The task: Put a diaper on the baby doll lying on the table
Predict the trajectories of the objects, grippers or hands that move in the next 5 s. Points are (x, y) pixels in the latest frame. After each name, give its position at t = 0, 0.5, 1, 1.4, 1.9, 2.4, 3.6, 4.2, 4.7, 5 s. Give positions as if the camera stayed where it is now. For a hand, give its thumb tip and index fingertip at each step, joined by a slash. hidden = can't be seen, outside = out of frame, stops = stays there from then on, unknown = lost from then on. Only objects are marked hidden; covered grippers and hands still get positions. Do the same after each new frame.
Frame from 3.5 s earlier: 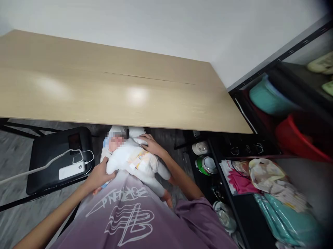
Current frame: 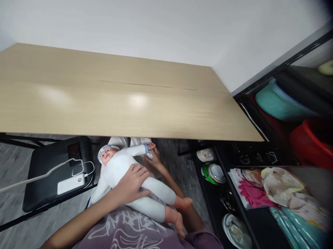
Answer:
baby doll in white outfit: (126, 174) (127, 176) (127, 175) (127, 175) (125, 178) (141, 190) (138, 98) (136, 79) (136, 78) (136, 75)
white diaper with orange print: (144, 154) (145, 157) (146, 161) stops
left hand: (152, 192)/(153, 180) (153, 194)/(152, 179) (153, 195)/(153, 180) (155, 197)/(156, 180) (106, 180)/(103, 175) (106, 192)/(108, 172) (122, 91)/(114, 90) (122, 77)/(114, 73) (116, 82)/(107, 70) (123, 103)/(118, 98)

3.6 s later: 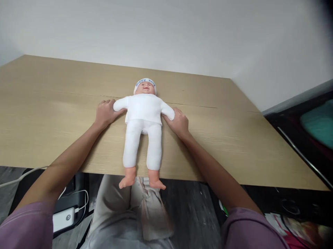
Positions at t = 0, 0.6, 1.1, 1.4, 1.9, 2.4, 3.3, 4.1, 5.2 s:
baby doll in white outfit: (144, 118) (143, 95) (142, 95) (143, 94) (143, 94) (143, 94) (143, 94) (143, 94) (141, 82)
white diaper with orange print: (153, 211) (153, 211) (153, 211) (153, 211) (150, 205) outside (143, 199) (140, 168) (146, 171)
left hand: (125, 110)/(116, 107) (126, 92)/(118, 87) (119, 98)/(110, 85) (124, 130)/(119, 119) (144, 192)/(138, 189) outside (136, 198)/(134, 185) (125, 156)/(132, 147) (161, 111)/(166, 97)
right hand: (163, 114)/(169, 113) (162, 98)/(168, 93) (166, 105)/(173, 93) (163, 135)/(167, 118) (159, 188)/(159, 184) outside (164, 181)/(163, 170) (132, 167)/(136, 148) (130, 145)/(133, 129)

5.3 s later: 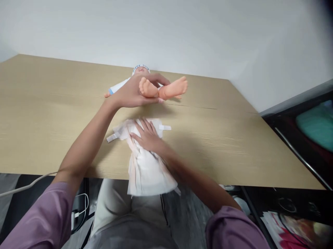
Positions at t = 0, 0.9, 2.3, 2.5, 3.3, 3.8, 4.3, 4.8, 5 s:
baby doll in white outfit: (143, 82) (142, 88) (140, 106) stops
white diaper with orange print: (146, 155) hidden (141, 123) (142, 120) (141, 114) (144, 118) (143, 119) stops
left hand: (166, 105)/(168, 89) (158, 115)/(160, 100) (132, 134)/(132, 129) (134, 117)/(133, 116) (137, 95)/(133, 103) (153, 102)/(151, 99) (157, 117)/(155, 104) (155, 116)/(154, 103) (156, 117)/(156, 98)

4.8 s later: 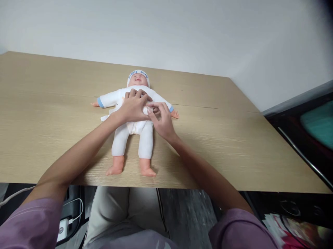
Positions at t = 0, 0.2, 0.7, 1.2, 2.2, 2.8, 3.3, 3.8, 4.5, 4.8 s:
white diaper with orange print: (137, 122) (136, 122) (134, 117) (132, 117) (132, 116) (136, 118) stops
left hand: (152, 117)/(150, 102) (152, 118)/(152, 97) (113, 112)/(112, 109) (110, 105)/(102, 112) (122, 93)/(117, 94) (134, 131)/(122, 129) (131, 129)/(127, 130) (131, 128)/(118, 122) (131, 128)/(127, 127) (128, 120)/(125, 124)
right hand: (148, 109)/(147, 106) (151, 119)/(143, 106) (140, 107)/(137, 101) (125, 108)/(122, 95) (139, 102)/(129, 93) (137, 134)/(142, 134) (138, 133)/(138, 133) (138, 134)/(144, 129) (138, 131)/(143, 134) (140, 129)/(144, 133)

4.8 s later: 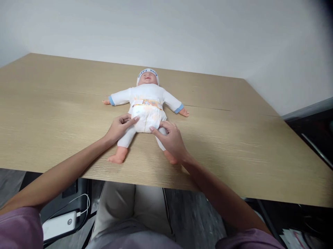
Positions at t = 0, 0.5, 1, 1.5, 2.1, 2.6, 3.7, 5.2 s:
baby doll in white outfit: (147, 105) (147, 105) (146, 103) outside outside outside (142, 235) outside
white diaper with orange print: (147, 116) (147, 115) (147, 115) outside (159, 247) (162, 239) outside hidden
left hand: (140, 118)/(136, 122) (130, 114)/(128, 115) (130, 100)/(123, 96) outside/(118, 227) outside/(106, 240) outside/(160, 242) (180, 243)/(175, 225) outside
right hand: (151, 127)/(155, 132) (164, 131)/(162, 127) (165, 100)/(167, 97) (194, 190)/(180, 175) (160, 203)/(156, 198) (163, 209)/(161, 211) outside unknown

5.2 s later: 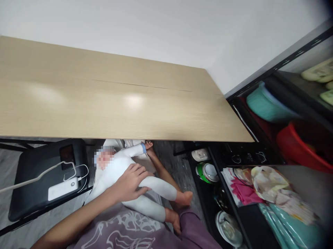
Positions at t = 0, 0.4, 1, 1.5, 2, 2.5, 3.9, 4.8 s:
baby doll in white outfit: (124, 178) (124, 178) (124, 179) (123, 179) (123, 190) (138, 162) (132, 88) (131, 80)
white diaper with orange print: hidden hidden (143, 160) (144, 173) stops
left hand: (151, 189)/(154, 176) (151, 189)/(153, 177) (151, 192)/(152, 181) (143, 198)/(150, 184) (105, 197)/(100, 182) (108, 154)/(107, 141) (116, 81)/(110, 78) (108, 85)/(100, 73)

